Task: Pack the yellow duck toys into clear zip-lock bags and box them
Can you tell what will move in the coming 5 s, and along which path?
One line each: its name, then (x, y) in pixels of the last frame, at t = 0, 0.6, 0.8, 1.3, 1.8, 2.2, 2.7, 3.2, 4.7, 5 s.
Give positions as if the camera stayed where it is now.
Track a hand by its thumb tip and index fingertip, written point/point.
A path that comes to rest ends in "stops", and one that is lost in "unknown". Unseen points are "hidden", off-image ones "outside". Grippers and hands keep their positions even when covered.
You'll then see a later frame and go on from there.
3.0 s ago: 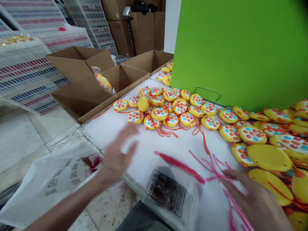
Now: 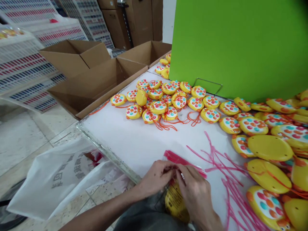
yellow duck toy: (175, 202) (183, 196) (182, 193) (182, 192) (183, 193) (177, 195) (79, 79) hidden hidden hidden
yellow duck toy: (158, 107) (158, 107) (158, 107) (158, 107) (158, 107) (158, 107) (158, 107) (157, 105) (196, 193) (191, 172)
clear zip-lock bag: (174, 196) (182, 190) (179, 187) (180, 189) (180, 191) (175, 193) (71, 76) hidden hidden hidden
clear zip-lock bag: hidden hidden hidden hidden hidden hidden (169, 182) (169, 182) (176, 196) (179, 197)
left hand: (172, 174)/(183, 175) (172, 170)/(176, 172) (171, 167)/(172, 169) (172, 166)/(172, 168) (168, 167)/(168, 172) (168, 173)/(164, 175) (134, 140)/(136, 134) (187, 183)/(185, 178) (181, 181)/(182, 181) (181, 186)/(184, 184)
right hand: (181, 171)/(177, 166) (233, 182)/(235, 182) unknown

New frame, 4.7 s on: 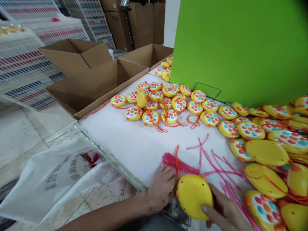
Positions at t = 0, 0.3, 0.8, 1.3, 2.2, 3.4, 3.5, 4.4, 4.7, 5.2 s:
yellow duck toy: (195, 196) (190, 174) (183, 184) (174, 206) (180, 201) (111, 96) (95, 75) hidden hidden hidden
yellow duck toy: (169, 116) (169, 116) (169, 116) (169, 116) (169, 116) (169, 116) (169, 116) (168, 125) (174, 123) (198, 143)
clear zip-lock bag: (176, 199) (180, 199) (172, 200) (172, 204) (180, 193) (106, 93) (85, 71) hidden hidden hidden
clear zip-lock bag: hidden hidden hidden hidden hidden (169, 185) (169, 185) (169, 185) (169, 185) (180, 180)
left hand: (180, 184)/(181, 184) (180, 189)/(182, 187) (168, 171)/(169, 177) (173, 174)/(179, 179) (169, 172)/(172, 174) (89, 127)/(79, 124) (131, 141)/(132, 133) (181, 185)/(180, 182) (181, 186)/(181, 182) (181, 182)/(181, 180)
right hand: (202, 203)/(196, 185) (195, 184)/(197, 170) (194, 191)/(192, 172) (182, 176)/(176, 171) (247, 205)/(247, 200) unknown

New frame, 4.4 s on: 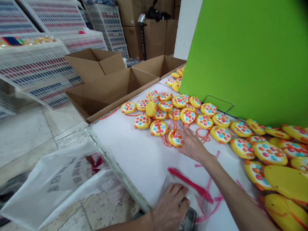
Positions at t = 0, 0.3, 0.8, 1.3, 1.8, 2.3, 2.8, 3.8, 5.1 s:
yellow duck toy: (176, 138) (183, 137) (210, 163) (231, 176) (211, 226) (200, 209) outside (193, 230) (128, 90)
clear zip-lock bag: (189, 199) (189, 199) (189, 205) (189, 213) (180, 223) (183, 230) outside (189, 223) (128, 90)
left hand: (189, 208)/(187, 204) (188, 209)/(188, 205) (189, 205)/(188, 203) (190, 210)/(192, 197) (186, 202)/(188, 207) (178, 199)/(179, 199) (180, 196)/(182, 202) (177, 195)/(180, 199) unknown
right hand: (181, 146)/(176, 130) (184, 143)/(184, 131) (211, 165)/(210, 157) (239, 178)/(234, 173) outside/(207, 206) (207, 220)/(206, 194) (196, 217)/(192, 221) unknown

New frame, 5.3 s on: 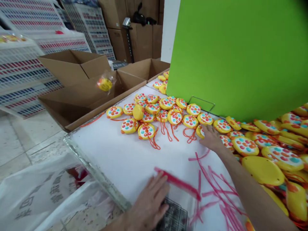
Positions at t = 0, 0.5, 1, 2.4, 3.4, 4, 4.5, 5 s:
yellow duck toy: (202, 132) (199, 155) (197, 211) outside outside outside outside (184, 225)
clear zip-lock bag: (176, 205) (179, 206) (174, 219) outside outside outside (186, 228) (179, 224)
left hand: (165, 203)/(172, 187) (177, 203)/(177, 200) (169, 201)/(174, 197) (179, 212)/(178, 213) (173, 200)/(175, 207) (170, 201)/(175, 209) (170, 195)/(172, 198) (165, 191)/(166, 191)
right hand: (201, 139)/(201, 125) (199, 161)/(199, 148) (205, 211)/(200, 191) outside/(202, 211) (187, 219)/(185, 224) (225, 204)/(227, 202) (210, 200)/(208, 187) (201, 203)/(201, 208)

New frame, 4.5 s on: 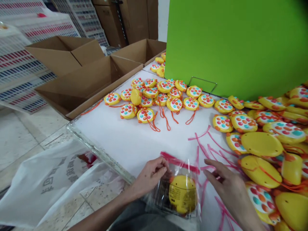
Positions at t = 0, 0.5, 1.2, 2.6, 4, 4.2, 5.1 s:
yellow duck toy: (183, 194) (180, 190) (55, 68) hidden hidden hidden hidden
yellow duck toy: (146, 116) (146, 116) (146, 116) (220, 146) (178, 207) (178, 208) (177, 196)
clear zip-lock bag: (180, 190) (176, 189) (56, 70) hidden hidden hidden hidden
clear zip-lock bag: hidden hidden (166, 186) (178, 189) (175, 200) (176, 201) (174, 191)
left hand: (168, 169)/(170, 171) (164, 165)/(164, 165) (102, 135)/(103, 127) (178, 186)/(178, 184) (173, 169)/(173, 173) (172, 170)/(174, 173) (164, 167)/(167, 171)
right hand: (206, 171)/(205, 161) (197, 174)/(197, 178) (178, 146)/(176, 136) (218, 151)/(214, 139) (182, 179)/(184, 155) (191, 165)/(188, 162) unknown

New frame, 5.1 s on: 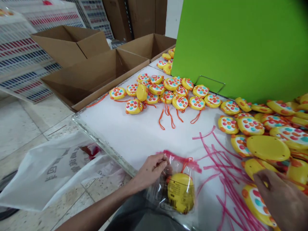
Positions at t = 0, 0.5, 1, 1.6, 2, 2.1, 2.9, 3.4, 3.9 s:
yellow duck toy: (181, 192) (181, 191) (179, 189) (171, 197) (171, 195) (171, 196) (168, 197) (170, 197) (173, 197)
clear zip-lock bag: (178, 187) (178, 186) (178, 187) (173, 195) (175, 192) (173, 192) (173, 195) stops
left hand: (169, 163)/(171, 168) (168, 162)/(169, 166) (168, 162)/(169, 165) (169, 164)/(171, 168) (168, 165)/(168, 167) (168, 165)/(169, 167) (167, 166)/(170, 169) (165, 165)/(166, 167) (158, 168)/(158, 173)

